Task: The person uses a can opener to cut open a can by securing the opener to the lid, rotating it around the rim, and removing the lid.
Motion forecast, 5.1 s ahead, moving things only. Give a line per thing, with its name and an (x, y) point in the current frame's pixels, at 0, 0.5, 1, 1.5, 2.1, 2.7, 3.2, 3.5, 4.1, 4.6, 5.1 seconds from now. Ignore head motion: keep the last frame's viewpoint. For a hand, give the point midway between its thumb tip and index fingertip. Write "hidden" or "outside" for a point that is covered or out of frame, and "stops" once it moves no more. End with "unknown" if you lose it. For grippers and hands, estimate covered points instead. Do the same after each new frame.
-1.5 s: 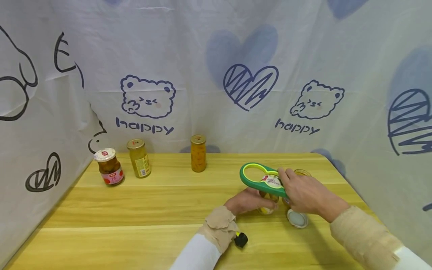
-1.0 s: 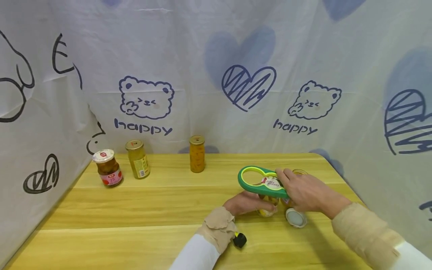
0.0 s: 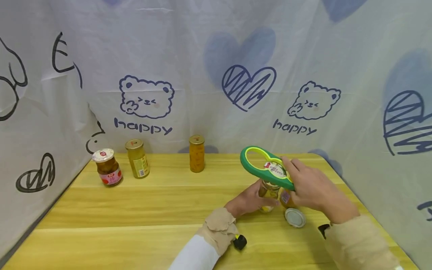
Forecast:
green and yellow jar opener: (273, 172) (271, 168) (267, 172) (272, 171) (281, 165) (285, 165) (281, 168) (281, 169) (282, 169) (293, 164) (300, 161)
white jar lid with red print: (275, 170) (272, 165) hidden hidden (276, 168) (277, 166) (272, 169) (272, 171) (274, 171) (273, 176) (279, 196)
left hand: (275, 184) (271, 179) (270, 181) (271, 184) (265, 174) (271, 167) (271, 166) (271, 167) (272, 168) (274, 175) (281, 197)
right hand: (280, 172) (276, 171) (264, 177) (270, 177) (275, 180) (275, 186) (271, 189) (272, 192) (277, 192) (283, 180) (289, 177)

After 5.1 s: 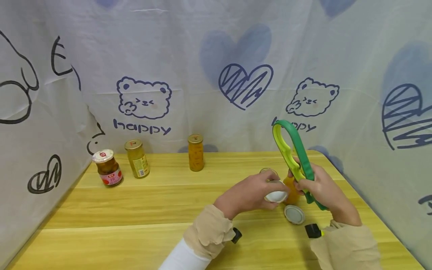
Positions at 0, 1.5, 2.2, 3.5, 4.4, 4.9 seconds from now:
white jar lid with red print: (276, 194) (277, 221) (275, 220) (273, 216) stops
left hand: (279, 194) (277, 222) (275, 220) (240, 169) (193, 145) (198, 142)

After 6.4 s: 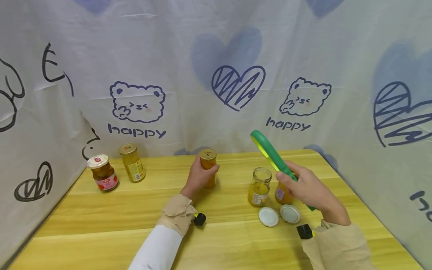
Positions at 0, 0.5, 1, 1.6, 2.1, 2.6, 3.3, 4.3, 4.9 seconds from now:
green and yellow jar opener: (277, 160) (275, 160) (274, 161) (275, 161) (265, 166) (247, 178) (232, 172) (230, 172) (231, 175)
tall glass jar of orange fruit: (209, 170) (214, 175) (221, 182) (227, 187) (229, 187) (229, 188) (227, 191) (228, 191) (228, 195)
gold jar lid with white inside: (208, 154) (214, 159) (221, 165) (227, 170) (230, 171) (231, 168) (231, 171) (229, 172) (230, 175)
left hand: (212, 158) (218, 164) (226, 171) (232, 177) (236, 178) (236, 179) (236, 181) (236, 182) (236, 188)
right hand: (272, 173) (273, 171) (267, 176) (269, 179) (263, 177) (253, 177) (240, 171) (240, 177) (241, 178)

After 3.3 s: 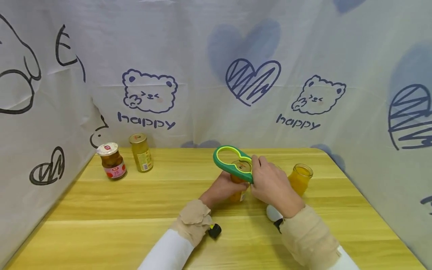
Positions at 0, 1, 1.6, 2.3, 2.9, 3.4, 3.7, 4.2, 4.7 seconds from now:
green and yellow jar opener: (242, 167) (241, 168) (241, 171) (241, 174) (244, 166) (246, 166) (258, 157) (270, 157) (273, 157)
tall glass jar of orange fruit: (237, 186) (238, 187) (239, 190) (238, 195) (239, 192) (239, 187) (240, 186) (241, 183) (241, 181)
gold jar lid with white inside: (242, 167) (241, 167) (241, 170) (242, 173) (245, 166) (247, 164) (254, 160) (266, 157) (269, 157)
left hand: (246, 177) (245, 178) (245, 184) (245, 187) (246, 186) (246, 181) (246, 177) (246, 173) (246, 168)
right hand: (251, 167) (250, 173) (251, 175) (251, 174) (254, 167) (253, 171) (251, 170) (255, 174) (257, 173)

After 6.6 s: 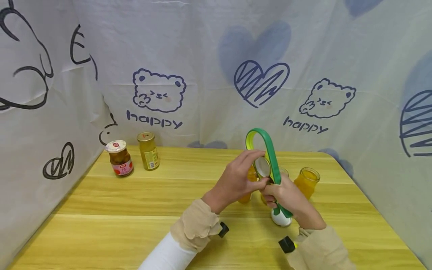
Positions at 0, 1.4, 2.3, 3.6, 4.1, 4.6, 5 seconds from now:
green and yellow jar opener: (270, 167) (292, 157) (296, 156) (293, 157) (293, 157) stops
gold jar lid with white inside: (263, 167) (267, 193) (254, 220) (252, 217) (248, 214) stops
left hand: (262, 165) (270, 192) (254, 222) (254, 215) (261, 196) (210, 141) (165, 128)
right hand: (258, 187) (275, 170) (279, 168) (277, 171) stops

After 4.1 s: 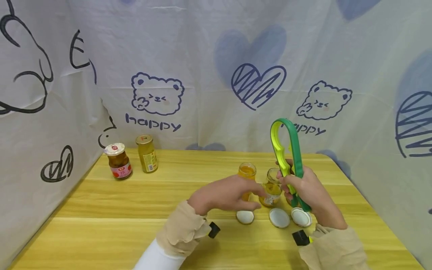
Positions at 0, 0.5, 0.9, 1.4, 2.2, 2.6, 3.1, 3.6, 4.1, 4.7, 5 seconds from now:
green and yellow jar opener: (290, 159) (287, 160) (287, 160) (287, 160) (285, 161) (284, 161) (285, 162) (283, 162) (282, 163) (278, 164) (278, 164)
gold-lidded jar with yellow label: (147, 154) (147, 154) (147, 154) (147, 154) (152, 154) (164, 160) (182, 165) (196, 171) (209, 179) (214, 182) (214, 182)
left hand: (258, 198) (208, 143) (163, 131) (148, 139) (155, 147) (169, 151) (187, 158) (201, 164) (214, 173) (220, 177) (220, 178)
right hand: (274, 172) (273, 173) (273, 173) (274, 174) (272, 174) (272, 174) (271, 175) (270, 175) (269, 176) (267, 180) (266, 181)

